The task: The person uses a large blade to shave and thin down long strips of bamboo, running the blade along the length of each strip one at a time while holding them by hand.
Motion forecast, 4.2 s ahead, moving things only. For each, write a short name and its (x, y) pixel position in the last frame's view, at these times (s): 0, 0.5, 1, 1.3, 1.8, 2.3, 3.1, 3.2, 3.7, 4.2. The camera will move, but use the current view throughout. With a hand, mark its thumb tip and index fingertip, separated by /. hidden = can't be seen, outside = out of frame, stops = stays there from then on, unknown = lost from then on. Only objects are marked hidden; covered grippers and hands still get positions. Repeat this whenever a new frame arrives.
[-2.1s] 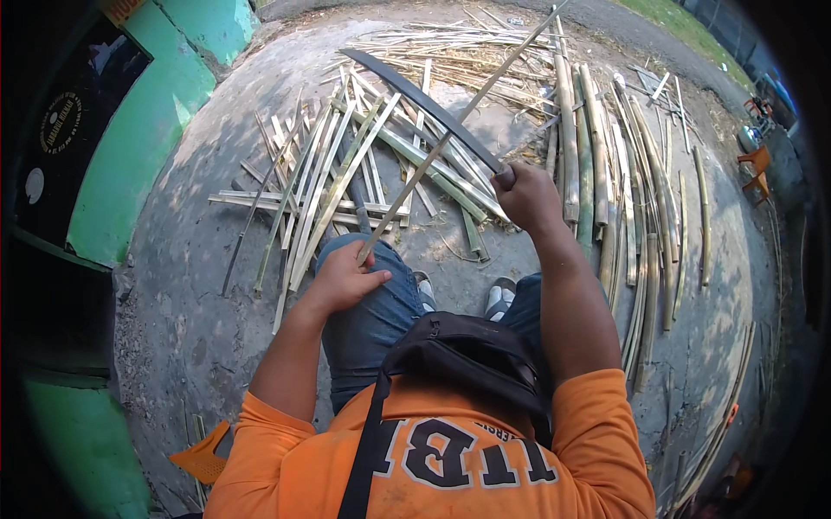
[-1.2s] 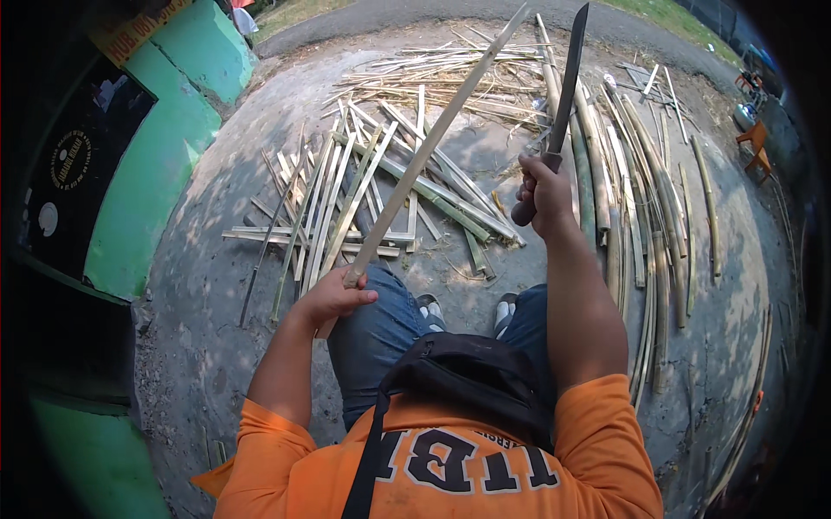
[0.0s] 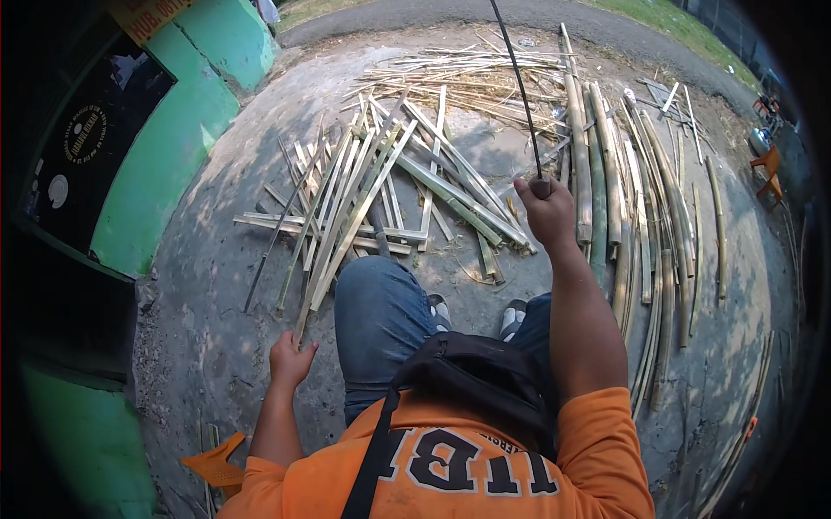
machete: (522, 93) (499, 109) (448, 130) (440, 136) (420, 117) (441, 111) (644, 381) (641, 384) (627, 394) (624, 405)
thin bamboo strip: (340, 214) (319, 199) (320, 184) (320, 184) hidden hidden hidden hidden hidden hidden
left hand: (318, 346)/(304, 341) (295, 306)/(277, 294) (330, 263)/(321, 257) (424, 245)/(417, 234) (457, 272)/(448, 234) (459, 257)/(455, 227) (455, 247)/(441, 214) (455, 248)/(442, 214) stops
right hand: (517, 181)/(528, 191) (511, 191)/(524, 200) (488, 208)/(504, 206) (475, 223)/(486, 212) (425, 212)/(437, 206) (446, 213)/(457, 204) (636, 413)/(639, 423) (631, 418)/(633, 428) (621, 429)/(624, 435) (616, 451)/(618, 453)

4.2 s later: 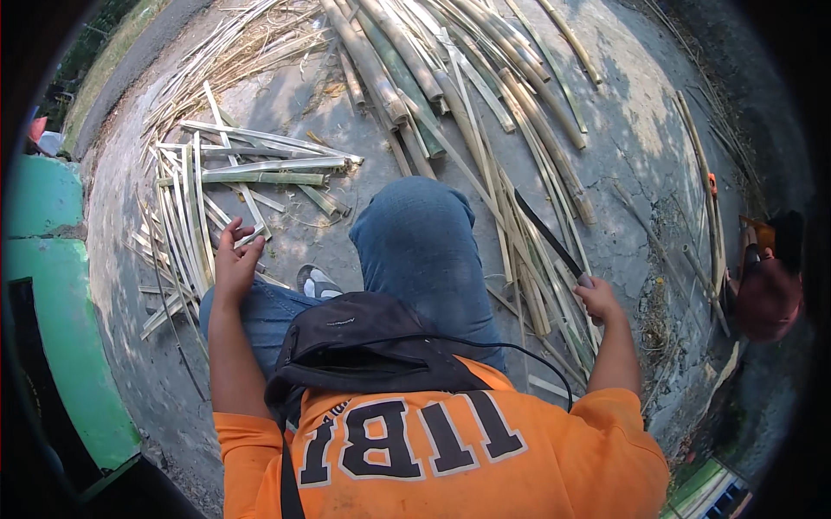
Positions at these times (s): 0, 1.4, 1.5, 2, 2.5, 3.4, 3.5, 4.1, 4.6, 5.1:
machete: (552, 240) (519, 226) (517, 225) (511, 224) (516, 222) (627, 240) (641, 225) (740, 148) outside outside
green-backed bamboo strip: hidden (517, 194) (517, 194) (517, 194) (522, 200) (558, 174) (573, 179) (613, 74) (319, 35) (203, 201)
pale narrow bamboo strip: (476, 136) (478, 107) (478, 107) (478, 107) (478, 107) (478, 107) (478, 107) hidden hidden hidden
left hand: (261, 237)/(241, 216) (259, 238)/(248, 219) (260, 238)/(250, 219) (263, 238)/(254, 222) (262, 237)/(255, 222) (277, 237)/(268, 221) (277, 244)/(266, 226) (247, 241)/(240, 224) (193, 238)/(135, 230) (107, 331)/(93, 332)
right hand: (575, 287)/(581, 287) (526, 269)/(534, 266) (528, 268)/(535, 265) (522, 272)/(528, 266) (525, 270)/(534, 266) (640, 289)/(645, 292) (666, 281)/(670, 284) (779, 262)/(781, 253) (683, 59)/(704, 49) outside

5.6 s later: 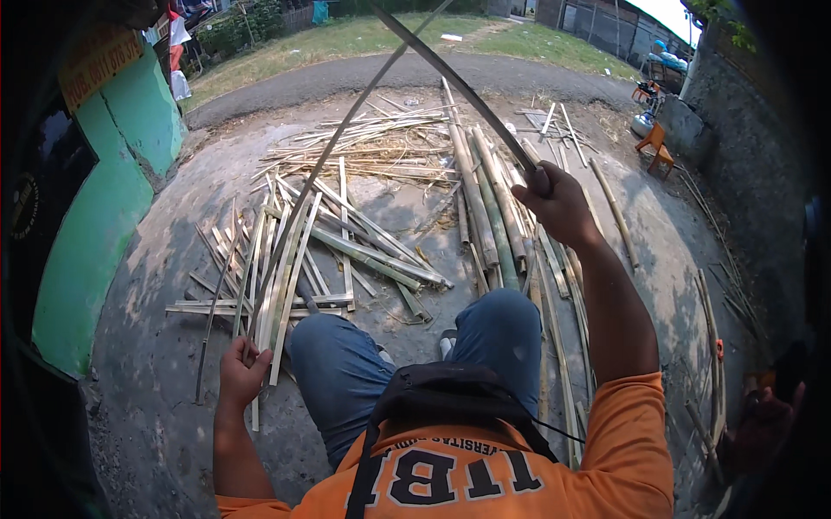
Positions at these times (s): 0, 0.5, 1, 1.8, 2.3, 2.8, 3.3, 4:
machete: (461, 87) (326, 227) (315, 271) (316, 280) (313, 286) (305, 299) (312, 289) (323, 264)
green-backed bamboo strip: (321, 162) (342, 208) (362, 229) (356, 241) (358, 240) (360, 243) (363, 247) (366, 247)
left hand: (269, 347)/(255, 354) (331, 347)/(314, 344) (356, 333)/(336, 329) stops
right hand: (515, 187)/(533, 189) (397, 262)/(409, 257) (393, 274)/(400, 271) (391, 278)/(395, 275) (392, 281)/(394, 280) (386, 282)/(389, 281) (394, 277)/(396, 275) (399, 270)/(401, 269)

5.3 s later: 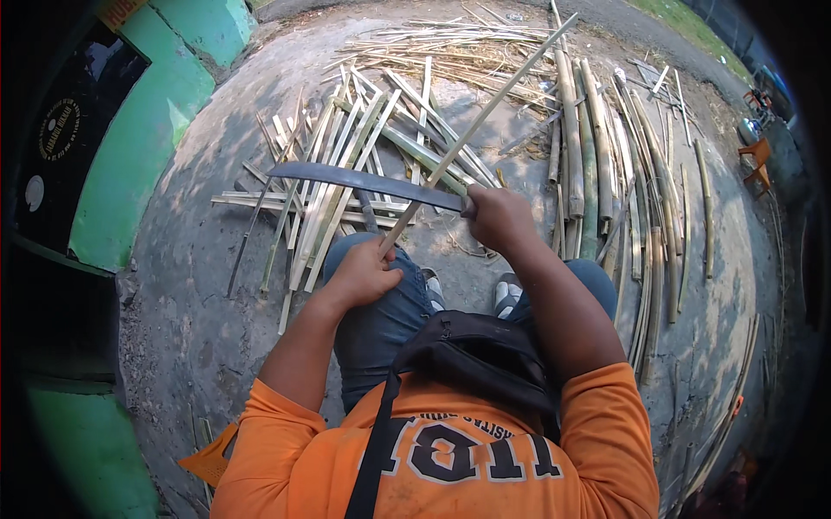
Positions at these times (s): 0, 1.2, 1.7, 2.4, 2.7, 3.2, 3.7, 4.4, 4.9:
machete: (374, 183) (389, 166) (393, 166) (356, 211) (388, 168) (382, 167) (371, 159) (353, 154) (346, 202)
green-backed bamboo strip: (448, 158) (441, 160) (429, 158) (446, 156) (448, 163) (448, 159) (439, 150) (470, 140) (494, 158)
left hand: (405, 272)/(389, 258) (410, 267)/(392, 255) (407, 264)/(389, 251) (412, 268)/(396, 253) (415, 270)/(394, 258) (412, 263)/(393, 256) (402, 260)/(383, 259) (392, 240)/(375, 244) (398, 266)/(370, 270)
right hand: (465, 209)/(469, 208) (476, 196)/(485, 194) (480, 195)/(484, 193) (459, 209)/(464, 208) (478, 192)/(483, 190) (474, 190)/(478, 191) (468, 195)/(478, 190) (471, 198)/(480, 188) (466, 205)/(471, 201)

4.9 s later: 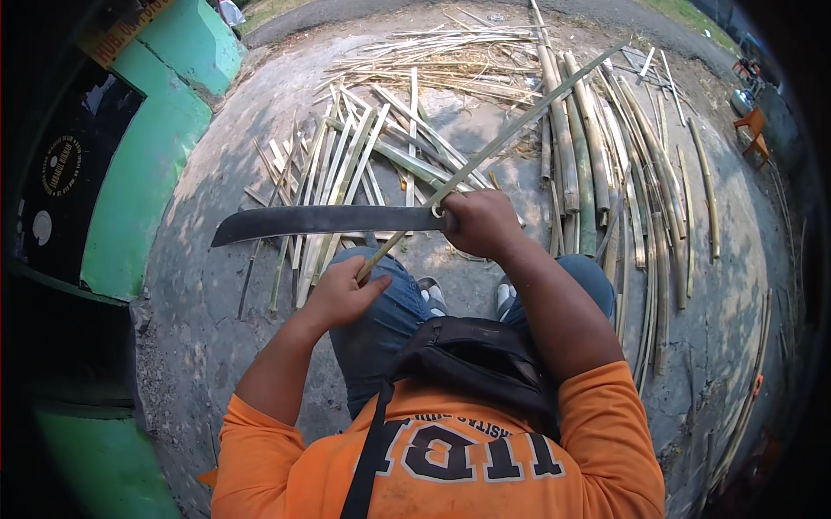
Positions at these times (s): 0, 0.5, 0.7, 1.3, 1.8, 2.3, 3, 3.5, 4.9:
machete: (334, 219) (357, 175) (345, 187) (343, 186) (367, 152) (339, 209) (340, 202) (377, 134) (392, 140)
green-backed bamboo strip: (474, 162) (413, 160) (399, 170) (428, 172) (405, 170) (414, 175) stops
left hand: (389, 276)/(364, 282) (391, 273)/(366, 278) (395, 268)/(370, 274) (405, 276)/(385, 273) (388, 286)/(370, 277) (396, 283)/(379, 277) (393, 288)/(377, 280) (389, 300)/(372, 294) (366, 316)/(352, 309)
right hand: (450, 212)/(454, 207) (456, 204)/(459, 200) (449, 216)/(450, 209) (451, 216)/(452, 211) (465, 201)/(466, 195) (448, 227)/(448, 220) (445, 226)/(445, 220) (472, 196)/(470, 189) (478, 198)/(474, 190)

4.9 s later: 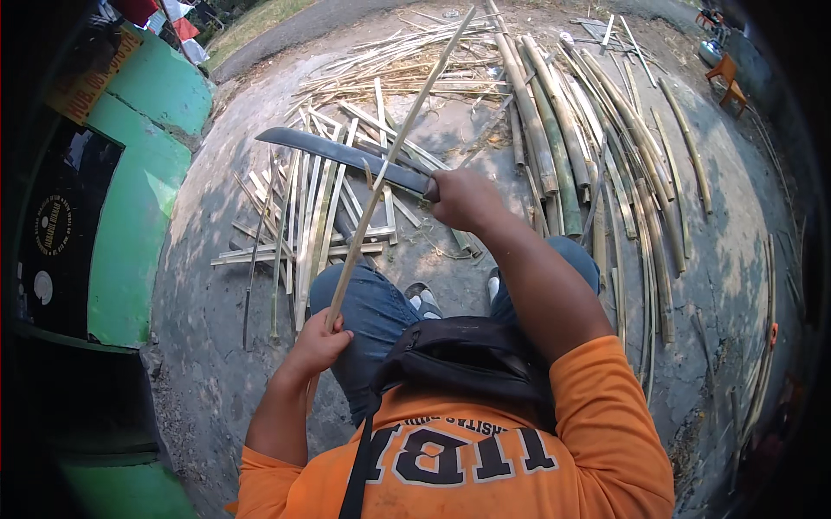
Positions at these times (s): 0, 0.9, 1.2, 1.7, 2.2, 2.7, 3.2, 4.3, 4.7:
machete: (351, 157) (310, 279) (367, 132) (329, 228) (316, 281) (344, 166) (389, 116) (398, 102) (402, 86)
green-backed bamboo strip: (378, 188) (382, 181) (381, 174) (383, 184) (379, 178) (372, 184) (352, 178) (396, 238) (370, 213)
left hand: (353, 331)/(339, 326) (356, 329)/(342, 325) (341, 343)/(327, 340) (338, 346)/(323, 343) (347, 338)/(332, 333) (337, 352)/(323, 347) (309, 375)/(293, 369) (322, 390)/(310, 386) (335, 396)/(315, 390)
right hand: (444, 198)/(440, 190) (413, 246)/(410, 239) (457, 182)/(452, 174) (441, 212)/(438, 206) (417, 251)/(412, 244) (433, 208)/(431, 202) (469, 169)/(467, 164) (467, 170)/(470, 158) (436, 174)/(451, 169)

